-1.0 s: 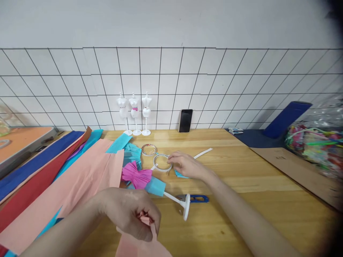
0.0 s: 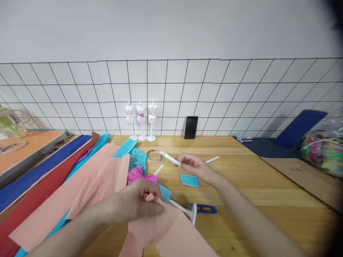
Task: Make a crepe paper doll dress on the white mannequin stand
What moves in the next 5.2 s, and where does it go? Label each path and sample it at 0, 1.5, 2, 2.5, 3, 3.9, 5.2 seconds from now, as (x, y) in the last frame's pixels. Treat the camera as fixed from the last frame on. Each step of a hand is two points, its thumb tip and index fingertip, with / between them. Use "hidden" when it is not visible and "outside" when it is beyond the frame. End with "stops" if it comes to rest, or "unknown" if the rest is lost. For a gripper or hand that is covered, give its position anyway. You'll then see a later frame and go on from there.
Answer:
large creased peach crepe paper piece: (169, 231) (153, 169) (161, 168) (162, 170) (157, 185) (116, 198) (125, 218)
small peach crepe paper strip: (131, 247) (131, 247) (131, 247) (131, 247) (131, 247) (128, 251) (167, 176)
white tape roll: (170, 158) (172, 163) hidden hidden hidden (167, 166) (167, 166)
left hand: (160, 209)/(153, 208) (153, 154)/(147, 158) (151, 157)/(148, 162) (147, 157)/(143, 163) (155, 163)/(152, 166) (134, 170)/(128, 179) (163, 168)/(163, 176)
right hand: (179, 165)/(179, 166) (175, 165)/(172, 160) (171, 167)/(175, 146) (179, 159)/(180, 146) (168, 177)/(161, 164) outside (173, 167)/(175, 172)

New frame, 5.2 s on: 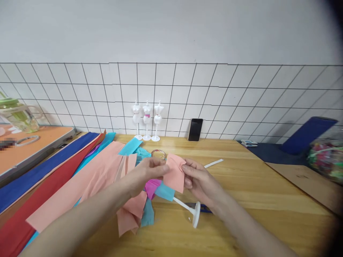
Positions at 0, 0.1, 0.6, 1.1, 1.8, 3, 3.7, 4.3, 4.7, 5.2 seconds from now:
small peach crepe paper strip: (175, 172) (178, 175) (180, 173) (181, 165) (191, 150) (183, 156) (178, 153) (180, 155) (176, 162) (179, 159)
left hand: (171, 165)/(171, 172) (185, 165)/(184, 170) (183, 155)/(179, 161) (184, 164)/(181, 164) (187, 167)/(188, 170) (179, 160)/(177, 155) (174, 157)/(173, 149) (177, 159)/(175, 146) (184, 166)/(178, 163) (181, 165)/(179, 165)
right hand: (180, 165)/(181, 170) (186, 156)/(184, 164) (183, 156)/(183, 159) (181, 158)/(181, 158) (194, 150)/(194, 151) (187, 156)/(190, 141) (186, 156)/(187, 151) (184, 158)/(187, 149) (182, 159)/(179, 151) (181, 159)/(182, 164)

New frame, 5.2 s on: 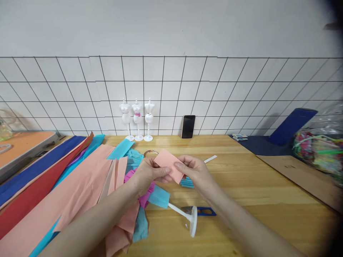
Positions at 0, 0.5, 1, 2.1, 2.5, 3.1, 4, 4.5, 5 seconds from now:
small peach crepe paper strip: (170, 165) (170, 166) (171, 166) (173, 173) (174, 172) (170, 164) (175, 174) (174, 174) (170, 166)
left hand: (174, 170)/(172, 169) (169, 168)/(167, 171) (172, 166)/(168, 171) (170, 166)/(174, 166) (170, 169)/(174, 166) (166, 166)/(165, 170) (169, 167)/(175, 165) (166, 171)/(174, 169) (168, 167)/(172, 166)
right hand: (174, 162)/(176, 167) (173, 162)/(176, 168) (173, 163)/(173, 164) (180, 167)/(178, 166) (182, 158)/(172, 159) (179, 167)/(169, 159) (181, 168)/(182, 168) (180, 161)/(172, 161) (176, 164)/(174, 168)

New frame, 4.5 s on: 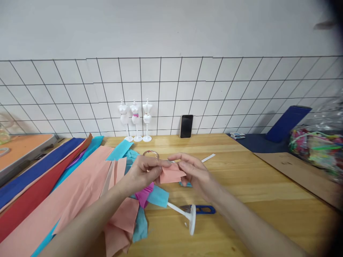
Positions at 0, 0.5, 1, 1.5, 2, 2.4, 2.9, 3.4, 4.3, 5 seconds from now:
small peach crepe paper strip: (171, 173) (168, 165) (168, 161) (171, 156) (172, 158) (167, 163) (171, 163) (170, 164) (170, 178) (170, 167)
left hand: (164, 170)/(172, 168) (166, 166)/(170, 165) (160, 166)/(160, 173) (167, 161)/(168, 160) (161, 158)/(162, 163) (167, 161)/(161, 150) (165, 160)/(165, 153) (173, 168)/(165, 153) (171, 173)/(168, 150) (173, 166)/(165, 176)
right hand: (178, 161)/(170, 161) (173, 163)/(172, 168) (172, 164)/(172, 168) (176, 163)/(173, 158) (173, 167)/(170, 168) (169, 172)/(169, 176) (175, 164)/(179, 174) (172, 164)/(178, 175) (168, 171)/(170, 176) (172, 164)/(180, 171)

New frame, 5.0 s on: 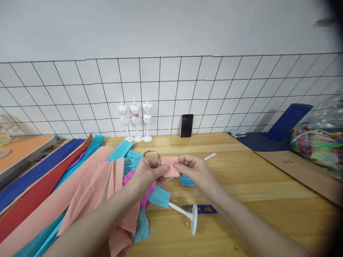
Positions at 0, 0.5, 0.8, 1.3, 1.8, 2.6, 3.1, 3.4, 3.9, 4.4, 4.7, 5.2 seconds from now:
large creased peach crepe paper piece: (124, 226) (124, 226) (124, 226) (124, 226) (124, 226) (124, 226) (124, 226) (124, 226) (124, 226) (124, 226) (124, 226) (118, 223)
small peach crepe paper strip: (170, 166) (170, 169) (169, 169) (169, 169) (153, 154) (155, 156) (155, 155) (158, 158) (178, 166) (188, 178) stops
blue thread snips: (202, 209) (202, 209) (202, 209) (202, 209) (202, 209) (222, 216) (184, 159) (172, 159) (184, 159) (193, 163) (175, 196) (175, 210)
left hand: (174, 166)/(166, 176) (175, 168)/(173, 170) (173, 166)/(171, 170) (174, 167)/(166, 173) (157, 152)/(153, 157) (158, 154)/(150, 160) (160, 153)/(155, 157) (161, 156)/(159, 158) (162, 158)/(161, 157) (155, 151)/(154, 151) (140, 148)/(143, 147) (122, 203)/(126, 203)
right hand: (172, 163)/(181, 171) (172, 164)/(179, 171) (171, 165)/(178, 171) (169, 166)/(176, 171) (179, 163)/(180, 165) (232, 224)/(224, 221) (177, 155)/(174, 150) (161, 156)/(168, 161) (180, 165)/(186, 168) (189, 170)/(188, 168) (175, 201)/(189, 203) (179, 218)/(187, 218)

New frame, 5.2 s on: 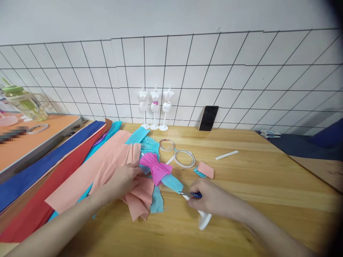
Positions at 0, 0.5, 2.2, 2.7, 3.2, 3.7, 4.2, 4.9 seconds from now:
large creased peach crepe paper piece: (138, 195) (149, 227) (168, 238) (166, 243) (148, 231) (151, 214) (162, 215) (158, 193)
blue thread snips: (194, 195) (190, 196) (190, 200) (186, 202) (181, 194) (189, 198) (189, 188) (181, 168)
white mannequin with blue dress and magenta bow: (171, 183) (165, 187) (169, 189) (166, 184) (165, 177) (162, 182) stops
left hand: (141, 181)/(144, 181) (143, 211)/(137, 213) (156, 236)/(168, 222) (148, 255)/(158, 211) (142, 221)/(143, 216) (147, 189)/(150, 190) (152, 189)/(155, 186) (148, 181)/(149, 183)
right hand: (194, 202)/(204, 204) (180, 198)/(196, 206) (190, 207)/(197, 205) (182, 211)/(189, 212) (174, 201)/(177, 207) (177, 201)/(184, 212) (175, 197)/(179, 197) (172, 171)/(175, 174)

